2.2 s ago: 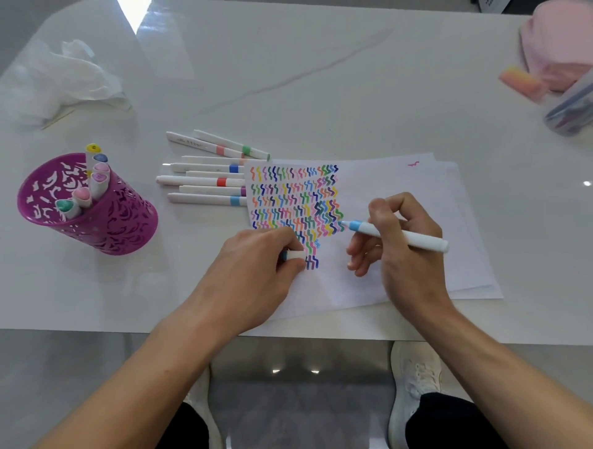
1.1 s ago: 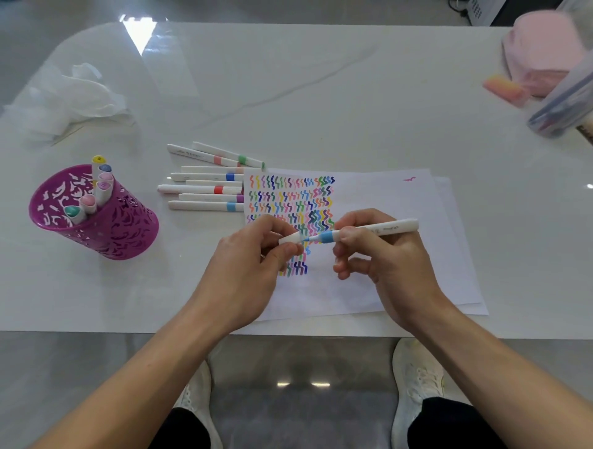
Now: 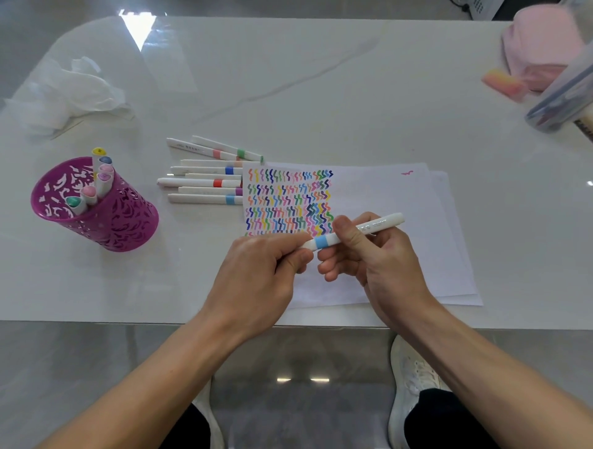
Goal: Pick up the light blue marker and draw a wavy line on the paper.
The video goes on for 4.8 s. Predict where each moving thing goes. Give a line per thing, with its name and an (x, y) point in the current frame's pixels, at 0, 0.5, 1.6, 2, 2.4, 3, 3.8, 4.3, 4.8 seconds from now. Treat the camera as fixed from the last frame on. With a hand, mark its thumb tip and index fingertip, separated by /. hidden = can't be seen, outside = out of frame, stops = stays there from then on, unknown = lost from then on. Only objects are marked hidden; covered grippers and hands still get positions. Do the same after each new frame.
white marker with light blue band: (354, 231) (326, 213) outside (72, 174) (87, 178) stops
white marker with light blue band: (206, 199) (206, 199) (206, 199) (206, 199) (206, 199) (192, 198) (211, 174) (280, 195) (331, 229)
white marker cap with light blue end: (308, 245) (280, 218) outside (71, 169) (87, 176) stops
white marker cap with light blue end: hidden hidden hidden hidden hidden hidden (231, 172) (261, 163) (302, 219)
left hand: (306, 246)/(307, 258) (287, 218)/(293, 213) outside (56, 177)/(72, 150) (52, 164)/(66, 139) (216, 213)/(230, 187) (217, 170)/(217, 168) (272, 180)/(264, 156) (291, 214)/(296, 217)
right hand: (338, 218)/(334, 239) (352, 205)/(343, 217) (341, 214)/(341, 233) (337, 215)/(339, 233) (339, 215)/(340, 235) (343, 210)/(344, 230) (345, 215)/(345, 233) (319, 219)/(328, 201) (320, 233)/(323, 226)

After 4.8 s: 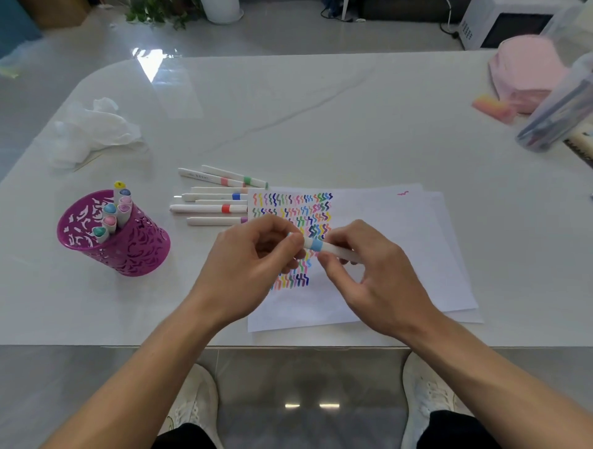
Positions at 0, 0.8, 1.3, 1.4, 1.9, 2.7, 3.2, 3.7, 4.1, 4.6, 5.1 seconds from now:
white marker with light blue band: (334, 250) (337, 278) (337, 285) (342, 286) (354, 233) (358, 269) (355, 270) (358, 272) (372, 248) (370, 240) (353, 248)
white marker cap with light blue end: (305, 243) (311, 271) (310, 278) (309, 275) (300, 270) (286, 264) (286, 265) (285, 264) (287, 260) (293, 254) (304, 258)
left hand: (295, 238)/(300, 241) (307, 264)/(302, 289) (307, 267)/(308, 289) (305, 266)/(311, 284) (285, 248)/(286, 260) (294, 260)/(292, 267) (296, 261)/(292, 266) (294, 261)/(291, 267) (294, 260)/(292, 258) (294, 257)/(302, 253) (311, 262)/(315, 256)
right hand: (322, 255)/(326, 248) (311, 278)/(333, 280) (309, 284)/(351, 292) (310, 281)/(360, 294) (354, 242)/(340, 233) (330, 260)/(347, 263) (327, 260)/(347, 266) (330, 261)/(348, 268) (346, 242)/(355, 240) (354, 232)/(350, 237) (342, 239)/(343, 248)

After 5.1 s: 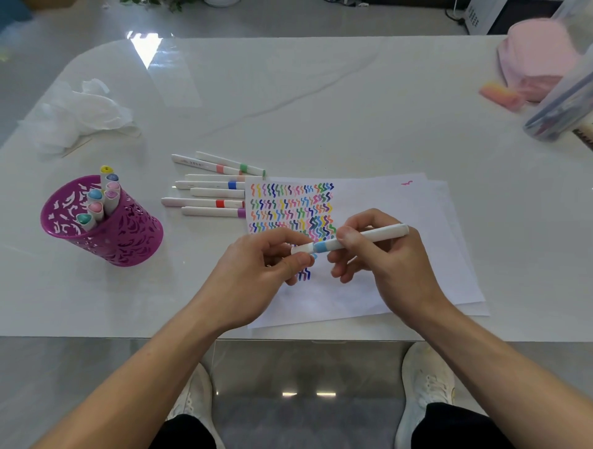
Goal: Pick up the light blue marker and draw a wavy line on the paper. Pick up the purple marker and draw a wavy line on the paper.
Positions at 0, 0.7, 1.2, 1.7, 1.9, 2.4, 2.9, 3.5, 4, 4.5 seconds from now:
white marker with light blue band: (353, 239) (352, 239) (347, 238) (254, 200) (217, 203) (22, 165) (58, 183) (93, 197) stops
white marker cap with light blue end: (302, 249) (303, 253) (299, 249) (219, 187) (198, 175) outside (50, 174) (91, 195) stops
left hand: (309, 254)/(313, 247) (303, 257)/(312, 256) (305, 252)/(314, 249) (224, 181)/(232, 177) (201, 176)/(210, 146) outside (45, 179)/(60, 147) (100, 193)/(94, 176) (176, 207)/(169, 168) (240, 221)/(246, 199)
right hand: (341, 229)/(343, 239) (338, 229)/(339, 243) (338, 230)/(332, 242) (343, 224)/(344, 238) (329, 240)/(334, 252) (325, 245)/(331, 257) (325, 244)/(331, 256) (324, 244)/(331, 255) (324, 245)/(332, 256) (335, 239)/(341, 249)

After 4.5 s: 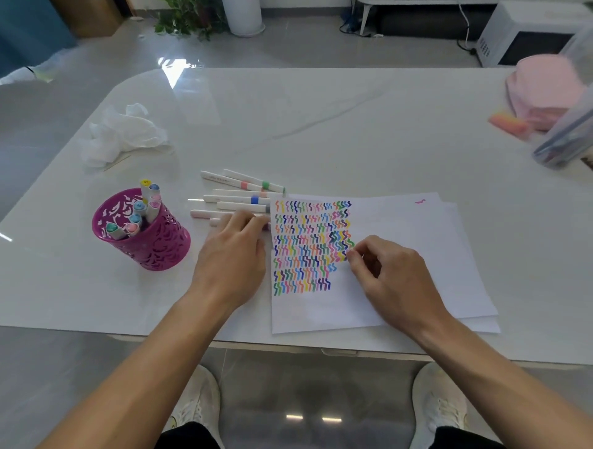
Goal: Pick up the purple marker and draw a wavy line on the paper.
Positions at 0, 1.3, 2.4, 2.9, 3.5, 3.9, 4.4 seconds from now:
white marker with purple band: (241, 223) (337, 251) (355, 284) (372, 258) (378, 270) (375, 272) (373, 273)
white marker cap with purple end: hidden (301, 230) (325, 275) (317, 273) (309, 272) stops
left hand: (263, 233)/(268, 213) (307, 228)/(307, 227) (327, 264)/(328, 286) (306, 246)/(303, 255) (317, 268)/(322, 249) stops
right hand: (350, 253)/(355, 263) (332, 257)/(334, 259) (331, 279)/(332, 279) (366, 255)/(353, 255) (352, 258)/(360, 247) (348, 265)/(366, 268) (345, 267)/(362, 270)

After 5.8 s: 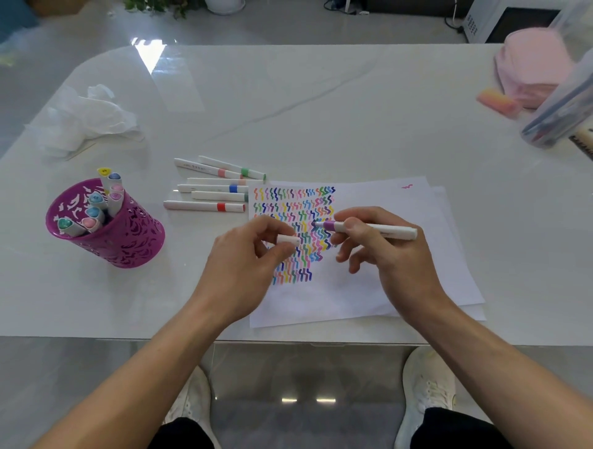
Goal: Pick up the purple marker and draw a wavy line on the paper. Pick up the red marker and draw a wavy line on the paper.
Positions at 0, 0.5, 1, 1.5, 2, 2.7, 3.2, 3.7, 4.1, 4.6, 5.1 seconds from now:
white marker with purple band: (366, 229) (363, 235) (348, 235) (350, 237) (287, 222) (36, 168) (75, 180) (88, 186) (91, 186) stops
white marker cap with purple end: (288, 240) (301, 242) (299, 246) (299, 248) (243, 209) (155, 190) (73, 172) (87, 182) (89, 182) stops
left hand: (294, 242)/(292, 234) (297, 242)/(307, 241) (301, 247)/(309, 251) (299, 249)/(309, 251) (248, 209)/(253, 207) outside (65, 178)/(64, 145) (97, 183)/(88, 158) (111, 193)/(95, 153) (227, 225)/(238, 212) (241, 218)/(243, 196)
right hand: (346, 222)/(336, 222) (341, 231)/(343, 234) (334, 227)/(336, 239) (331, 232)/(335, 245) (339, 223)/(336, 231) (329, 255)/(327, 258) (328, 254)/(326, 257) (329, 253)/(328, 258) (328, 253)/(327, 257) (331, 255)/(329, 258) (338, 252)/(336, 255)

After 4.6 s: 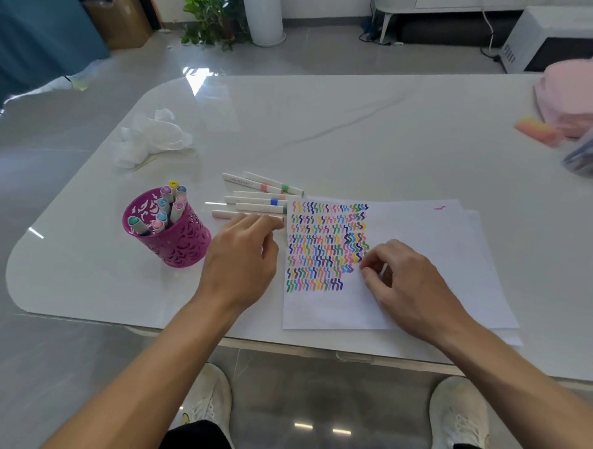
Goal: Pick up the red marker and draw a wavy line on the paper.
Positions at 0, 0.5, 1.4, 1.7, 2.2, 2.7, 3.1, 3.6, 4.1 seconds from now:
white marker with red band: (246, 217) (250, 218) (289, 192) (336, 236) (375, 275) (372, 280) (386, 275) (390, 271) (399, 266)
white marker cap with red end: hidden hidden (271, 183) (313, 219) (347, 270) (344, 266) (342, 263) hidden hidden
left hand: (270, 235)/(280, 223) (282, 229)/(284, 209) (268, 182)/(273, 160) (309, 215)/(317, 206) (345, 264)/(348, 268) (347, 265)/(343, 278) (341, 252)/(341, 264) (331, 258)/(331, 255) (335, 264)/(333, 255)
right hand: (365, 269)/(363, 272) (371, 267)/(369, 269) (370, 267)/(368, 270) (359, 258)/(368, 242) (352, 275)/(355, 274) (348, 277)/(350, 280) (349, 269)/(356, 267) (391, 251)/(367, 251) (376, 253)/(373, 252)

